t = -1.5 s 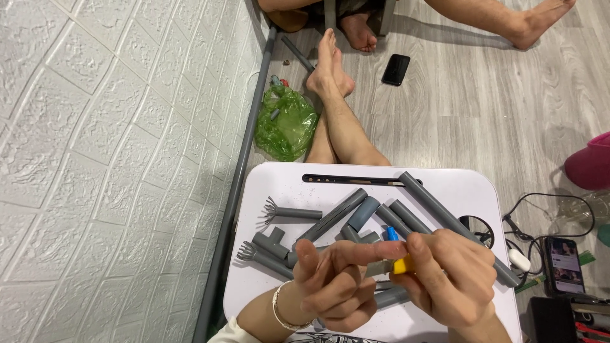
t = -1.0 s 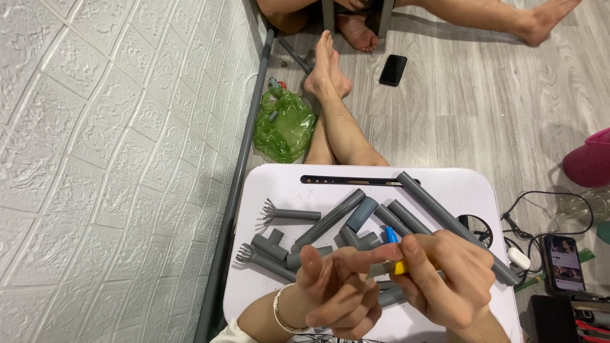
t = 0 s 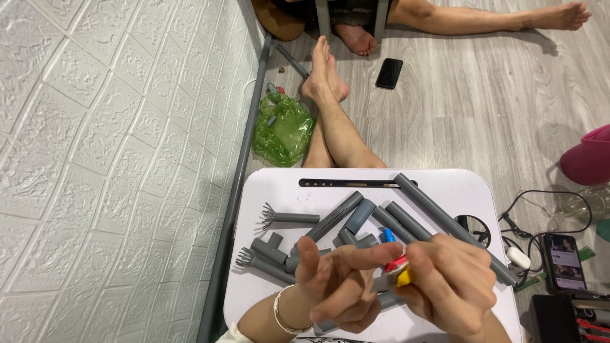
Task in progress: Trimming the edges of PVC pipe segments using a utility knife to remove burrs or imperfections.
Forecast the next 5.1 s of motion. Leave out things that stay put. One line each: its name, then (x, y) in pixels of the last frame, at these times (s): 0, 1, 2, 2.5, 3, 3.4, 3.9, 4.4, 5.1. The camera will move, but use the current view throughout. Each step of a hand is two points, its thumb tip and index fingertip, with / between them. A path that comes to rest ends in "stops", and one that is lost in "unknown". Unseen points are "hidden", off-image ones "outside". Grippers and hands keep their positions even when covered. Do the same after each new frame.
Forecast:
yellow utility knife: (404, 277) (404, 268) (405, 271) (413, 273) (400, 272) (404, 272) (406, 274) (408, 276) (394, 270)
left hand: (303, 232)/(391, 255) (301, 228)/(393, 256) (298, 229)/(387, 264) (289, 222)/(390, 258) (288, 223)/(386, 260) (293, 224)/(389, 262) (292, 235)/(392, 267) (293, 230)/(391, 272) (339, 290)/(387, 261)
right hand: (395, 284)/(402, 251) (393, 263)/(401, 233) (392, 266)/(399, 241) (403, 272)/(410, 239) (385, 274)/(393, 244) (389, 269)/(394, 246) (393, 275)/(402, 239) (398, 276)/(402, 254) (389, 272)/(395, 245)

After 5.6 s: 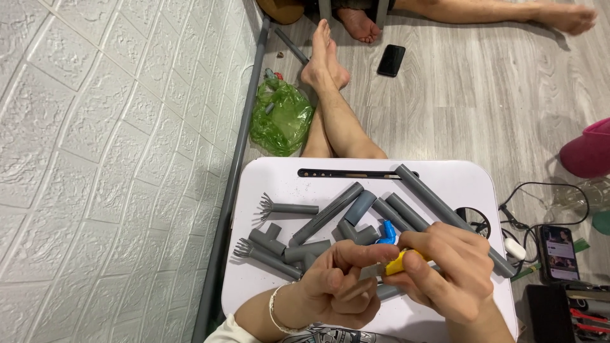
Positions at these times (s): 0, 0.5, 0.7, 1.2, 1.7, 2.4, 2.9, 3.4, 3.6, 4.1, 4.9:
yellow utility knife: (396, 264) (396, 262) (397, 261) (401, 263) (403, 264) (407, 266) (410, 270) (406, 270) (407, 273) (412, 279) (412, 283)
left hand: (338, 278)/(391, 256) (335, 276)/(392, 249) (333, 270)/(388, 248) (337, 273)/(392, 248) (342, 277)/(392, 252) (342, 278)/(392, 261) (334, 258)/(399, 261) (331, 263)/(394, 262) (333, 281)/(398, 267) (332, 290)/(400, 273) (326, 253)/(395, 266)
right hand: (385, 270)/(395, 254) (386, 260)/(395, 234) (386, 260)/(399, 230) (390, 261)/(400, 229) (394, 263)/(401, 235) (398, 265)/(401, 242) (397, 274)/(409, 241) (392, 270)/(400, 242) (393, 270)/(401, 246) (399, 280)/(400, 251) (398, 292)/(402, 256)

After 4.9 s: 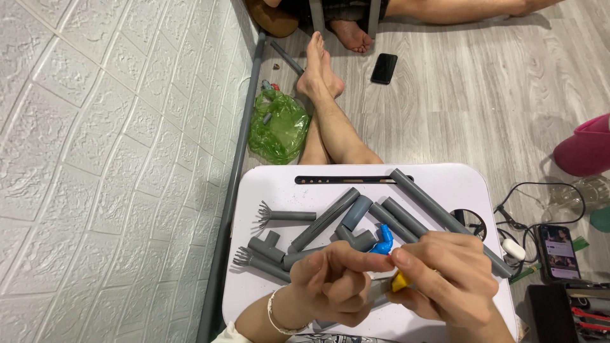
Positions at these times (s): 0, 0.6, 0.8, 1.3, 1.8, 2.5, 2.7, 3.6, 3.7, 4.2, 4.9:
yellow utility knife: (400, 280) (403, 280) (404, 277) (404, 275) (405, 279) (410, 283) (406, 281) (408, 284) (407, 285) (410, 288) (404, 286)
left hand: (318, 255)/(383, 265) (315, 251)/(385, 271) (315, 252)/(390, 269) (317, 254)/(393, 269) (315, 262)/(390, 274) (316, 264)/(390, 278) (316, 262)/(390, 276) (312, 267)/(393, 282) (313, 269)/(393, 284) (309, 255)/(387, 273) (306, 291)/(396, 281)
right hand: (388, 290)/(390, 255) (388, 286)/(388, 255) (387, 274)/(392, 250) (391, 275)/(392, 250) (391, 279)/(393, 254) (393, 286)/(391, 258) (392, 285)/(391, 259) (393, 279)/(395, 265) (392, 285)/(395, 269) (397, 304)/(399, 261) (389, 288)/(390, 257)

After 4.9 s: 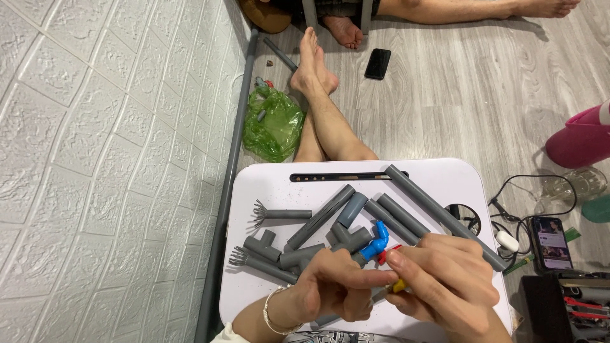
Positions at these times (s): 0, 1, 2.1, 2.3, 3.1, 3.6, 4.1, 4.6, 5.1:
left hand: (301, 292)/(391, 281) (350, 303)/(374, 282) (349, 296)/(368, 281) (353, 298)/(372, 276) (355, 295)/(377, 272) (353, 297)/(376, 277) (351, 293)/(374, 273) (351, 296)/(376, 273) (356, 290)/(373, 280)
right hand: (384, 288)/(385, 256) (375, 273)/(380, 259) (376, 270)/(378, 260) (376, 271)/(380, 257) (376, 278)/(379, 251) (374, 278)/(378, 254) (374, 277)/(378, 253) (375, 273)/(379, 249) (375, 271)/(381, 251)

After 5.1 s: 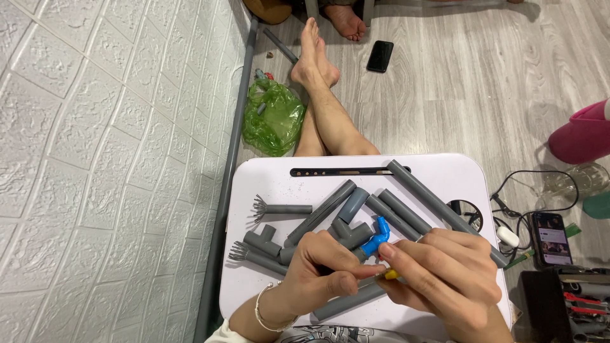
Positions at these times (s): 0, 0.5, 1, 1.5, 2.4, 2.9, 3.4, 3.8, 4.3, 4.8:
yellow utility knife: (393, 274) (390, 274) (389, 277) (389, 273) (390, 272) (388, 273) (388, 274) (423, 246) (435, 281) (429, 285)
left hand: (356, 286)/(373, 276) (354, 291)/(375, 270) (354, 292)/(372, 278) (352, 290)/(374, 264) (353, 285)/(375, 269) (351, 285)/(374, 267) (352, 285)/(374, 274) (349, 277)/(370, 260) (351, 266)/(379, 247) (381, 297)/(395, 254)
right hand: (375, 267)/(382, 247) (376, 264)/(379, 244) (374, 273)/(378, 250) (374, 266)/(378, 244) (374, 263)/(381, 243) (371, 264)/(378, 241) (373, 269)/(379, 247) (408, 246)/(427, 218) (389, 255)/(399, 243) (388, 248)/(400, 248)

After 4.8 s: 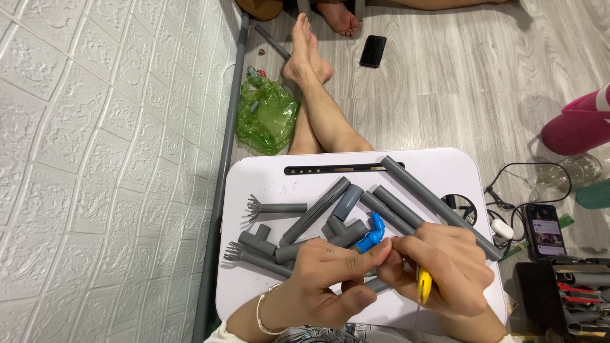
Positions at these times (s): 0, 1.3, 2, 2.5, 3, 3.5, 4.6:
yellow utility knife: (424, 283) (382, 257) (383, 259) (381, 261) (382, 257) (381, 261) (382, 255)
left hand: (376, 295)/(390, 252) (340, 261)/(368, 250) (341, 263)/(366, 253) (338, 266)/(368, 254) (343, 268)/(372, 249) (346, 269)/(371, 255) (343, 267)/(373, 249)
right hand: (383, 246)/(394, 246) (368, 247)/(375, 232) (369, 246)/(373, 234) (362, 258)/(372, 231) (364, 253)/(376, 224) (366, 252)/(375, 232) (368, 249)/(379, 220)

